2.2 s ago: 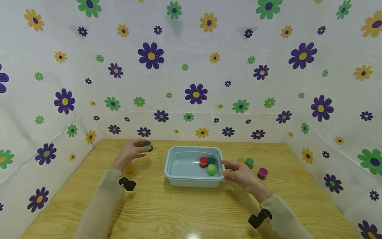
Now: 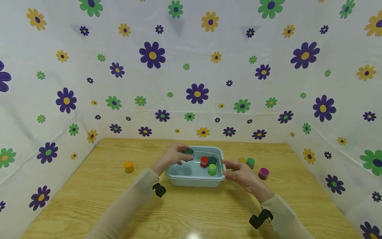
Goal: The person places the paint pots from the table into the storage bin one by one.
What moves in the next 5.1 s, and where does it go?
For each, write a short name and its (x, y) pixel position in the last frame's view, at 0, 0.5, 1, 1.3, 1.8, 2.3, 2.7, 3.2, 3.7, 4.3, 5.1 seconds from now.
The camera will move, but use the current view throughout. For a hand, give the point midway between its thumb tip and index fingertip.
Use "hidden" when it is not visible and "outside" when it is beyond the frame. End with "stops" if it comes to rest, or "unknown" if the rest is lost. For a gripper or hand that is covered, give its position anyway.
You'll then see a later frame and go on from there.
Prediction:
dark green paint pot: (189, 153) (197, 164) (199, 168) (199, 168) (201, 169) (204, 168) stops
left hand: (194, 153) (202, 163) (202, 166) (201, 168) (203, 167) (203, 166) (203, 165) (201, 160) (196, 154) (183, 151) (166, 154)

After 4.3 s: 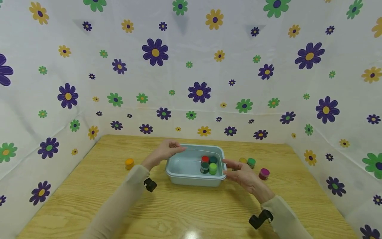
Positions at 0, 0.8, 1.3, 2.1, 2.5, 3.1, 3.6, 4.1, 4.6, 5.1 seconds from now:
orange paint pot: (130, 164) (130, 164) (130, 164) (130, 164) (130, 163) (131, 162) (139, 157) (151, 152) (160, 148) (169, 144)
left hand: (184, 149) (167, 152) (152, 150) (136, 154) (136, 160) (137, 159) (144, 155) (156, 149) (165, 146) (173, 142)

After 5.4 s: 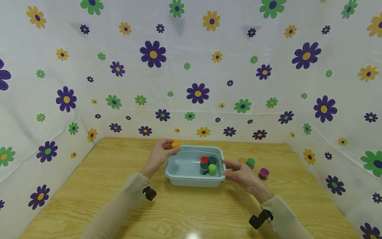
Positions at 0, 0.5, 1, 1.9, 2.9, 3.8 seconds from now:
orange paint pot: (175, 146) (187, 150) (194, 157) (195, 163) stops
left hand: (180, 144) (191, 149) (197, 156) (197, 162) (195, 159) (195, 150)

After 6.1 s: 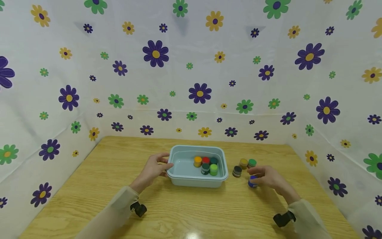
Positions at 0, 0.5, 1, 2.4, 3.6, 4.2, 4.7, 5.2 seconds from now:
blue paint pot: (253, 181) (249, 180) (245, 172) (214, 161) (196, 165) (197, 168) stops
right hand: (248, 174) (245, 177) (241, 170) (212, 160) (195, 164) stops

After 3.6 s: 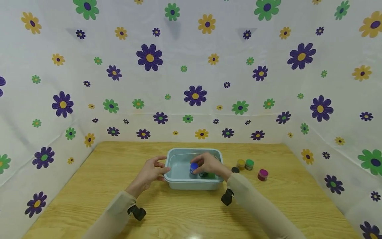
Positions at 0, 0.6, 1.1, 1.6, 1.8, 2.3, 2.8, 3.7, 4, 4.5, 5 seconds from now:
right hand: (193, 166) (194, 168) (194, 169) (194, 169) (194, 168) (201, 163) (212, 159) (231, 164) (232, 165) (232, 168) (230, 172)

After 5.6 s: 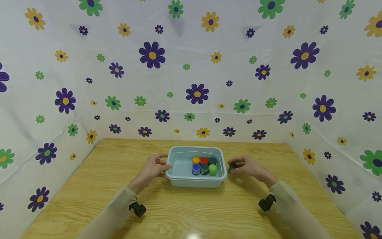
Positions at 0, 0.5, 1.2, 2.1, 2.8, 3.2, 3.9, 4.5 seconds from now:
black paint pot: (232, 167) (232, 162) (227, 155) (208, 155) (194, 158) (190, 160) stops
right hand: (229, 166) (228, 160) (224, 154) (204, 154) (192, 156) (189, 157) stops

